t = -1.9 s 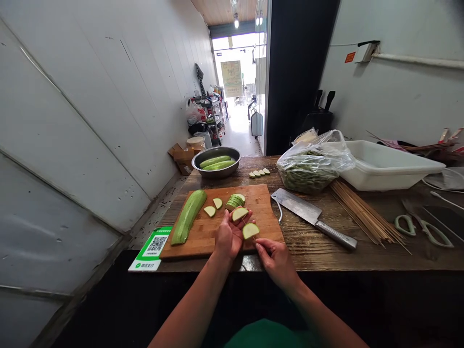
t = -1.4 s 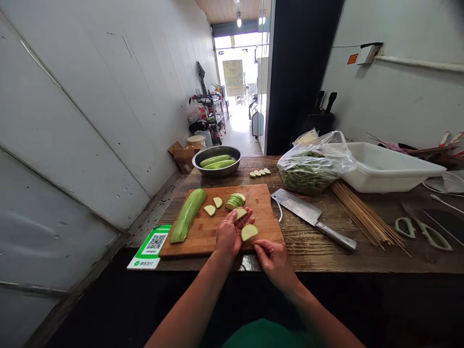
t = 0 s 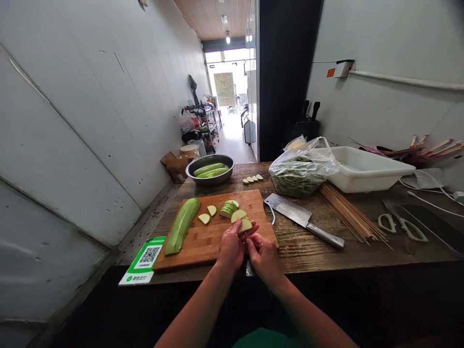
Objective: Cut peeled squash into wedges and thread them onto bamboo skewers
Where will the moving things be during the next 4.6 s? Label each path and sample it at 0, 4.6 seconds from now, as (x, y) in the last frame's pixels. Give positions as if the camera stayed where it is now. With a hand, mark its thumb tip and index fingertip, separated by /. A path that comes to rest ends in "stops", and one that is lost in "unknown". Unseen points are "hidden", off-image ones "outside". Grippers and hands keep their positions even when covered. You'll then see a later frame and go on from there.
bamboo skewer with squash: (245, 226) (283, 219)
half-moon squash wedge: (239, 216) (276, 206)
left hand: (243, 220)/(247, 221) (270, 239)/(272, 229)
right hand: (248, 240)/(242, 243) (278, 227)/(275, 237)

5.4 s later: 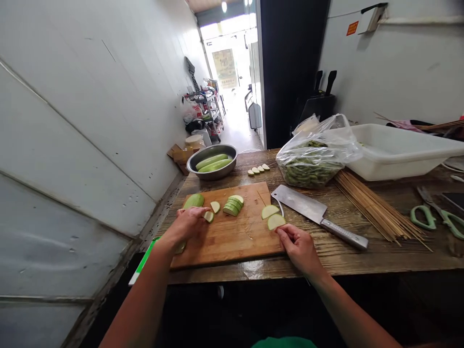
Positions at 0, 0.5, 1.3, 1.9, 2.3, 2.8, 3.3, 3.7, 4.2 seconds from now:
bamboo skewer with squash: (276, 221) (269, 240) (259, 266) (259, 267) (261, 266) (258, 261) (254, 265) (253, 269) (252, 271)
half-moon squash wedge: (270, 211) (262, 228) (250, 254) (250, 254) (251, 254) (249, 249) (245, 252) (245, 255) (244, 257)
half-moon squash wedge: (208, 217) (223, 223) (226, 225) (227, 224) (231, 226) (234, 225) (228, 229) stops
left hand: (204, 219)/(213, 212) (223, 225)/(221, 221) (224, 223)/(226, 219) (226, 223)/(226, 219) (230, 225)/(229, 220) (233, 225)/(233, 220) (221, 217)/(231, 213) (222, 218)/(231, 216) (223, 220)/(233, 219)
right hand: (278, 231)/(275, 237) (273, 251)/(270, 258) (265, 277)/(263, 287) (266, 278)/(264, 288) (266, 277)/(266, 289) (263, 272)/(266, 286) (259, 279)/(259, 290) (258, 285)/(258, 294) (257, 286)/(255, 296)

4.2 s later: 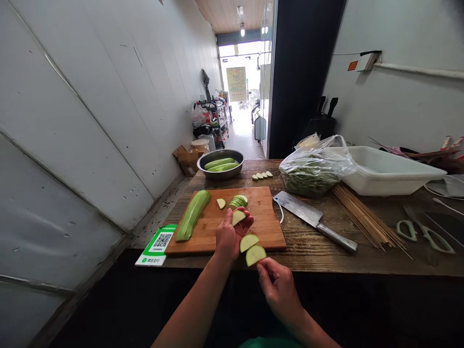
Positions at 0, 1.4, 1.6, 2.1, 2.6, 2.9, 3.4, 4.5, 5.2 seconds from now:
bamboo skewer with squash: (255, 255) (259, 243) (257, 246) (256, 246) (273, 236) (271, 235) (267, 240) (261, 245) (261, 243)
half-moon squash wedge: (249, 243) (253, 231) (251, 234) (249, 235) (268, 225) (266, 225) (261, 230) (254, 235) (255, 233)
half-moon squash wedge: (239, 217) (247, 219) (245, 220) (245, 221) (264, 215) (262, 216) (255, 220) (248, 227) (249, 224)
half-moon squash wedge: (221, 203) (221, 203) (221, 203) (221, 203) (221, 203) (223, 203) (236, 213) (239, 209) (243, 210)
left hand: (232, 210)/(241, 210) (236, 210)/(246, 210) (240, 211)/(246, 210) (244, 213)/(248, 214) (227, 206)/(226, 197) (219, 206)/(228, 199) (234, 213)/(235, 207) (236, 211)/(236, 208) (240, 212)/(240, 209)
right hand: (259, 267)/(256, 277) (262, 254)/(258, 261) (262, 255)/(258, 263) (262, 257)/(257, 264) (274, 246)/(271, 254) (273, 246)/(270, 252) (271, 251)/(267, 258) (267, 253)/(263, 262) (266, 252)/(264, 261)

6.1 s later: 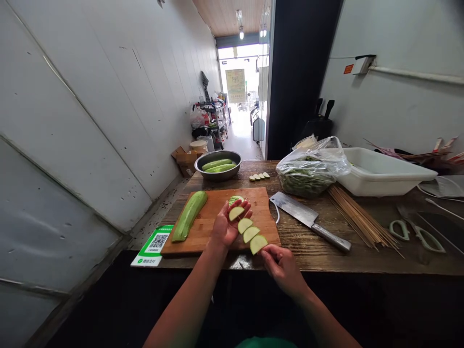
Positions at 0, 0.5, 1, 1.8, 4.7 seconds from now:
half-moon squash wedge: (244, 225) (243, 227) (244, 227) (252, 218) hidden
half-moon squash wedge: (236, 213) (236, 215) (237, 215) (247, 208) hidden
left hand: (230, 202)/(240, 201) (230, 206)/(239, 207) (230, 206)/(241, 208) (235, 206)/(246, 207) (229, 212)/(230, 203)

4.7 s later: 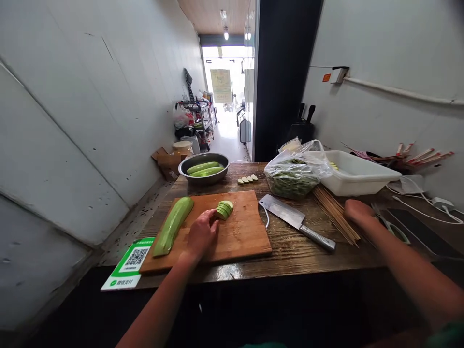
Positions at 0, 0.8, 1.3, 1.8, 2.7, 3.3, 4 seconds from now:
bamboo skewer: hidden (269, 242) (231, 239) (226, 239) (227, 243) (226, 240) (230, 245)
half-moon squash wedge: (217, 215) (222, 223) (217, 223) (216, 223) (218, 224) (220, 224) (227, 234)
left hand: (218, 221)/(219, 211) (223, 226)/(220, 224) (213, 223)/(216, 220) (213, 223)/(216, 220) (216, 225)/(218, 221) (217, 226)/(220, 221) (219, 233)/(224, 225)

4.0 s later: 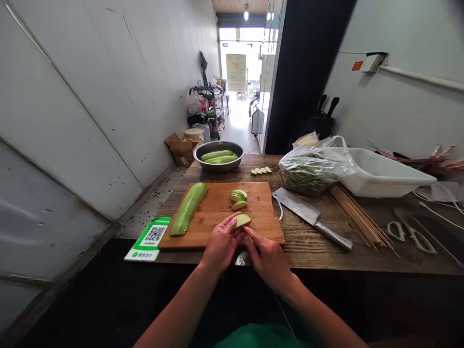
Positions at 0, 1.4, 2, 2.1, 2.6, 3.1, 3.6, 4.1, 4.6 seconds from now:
bamboo skewer: (246, 231) (250, 229) (252, 231) (252, 231) (252, 232) (252, 228) (257, 236) (258, 214) (251, 220)
half-moon squash wedge: (243, 220) (247, 220) (249, 222) (249, 222) (249, 222) (249, 220) (254, 223) (262, 224) (258, 233)
left hand: (235, 218)/(240, 212) (245, 222)/(247, 216) (247, 222)/(249, 218) (247, 223)/(249, 219) (247, 223)/(250, 220) (248, 223)/(249, 218) (252, 223)/(253, 220) (243, 209)/(238, 199) (236, 202)/(238, 198)
right hand: (250, 244)/(243, 228) (256, 245)/(248, 228) (257, 243)/(248, 230) (257, 242)/(248, 231) (254, 237)/(247, 238) (253, 229)/(250, 234) (261, 241)/(258, 251) (266, 233)/(265, 245) (265, 241)/(262, 250)

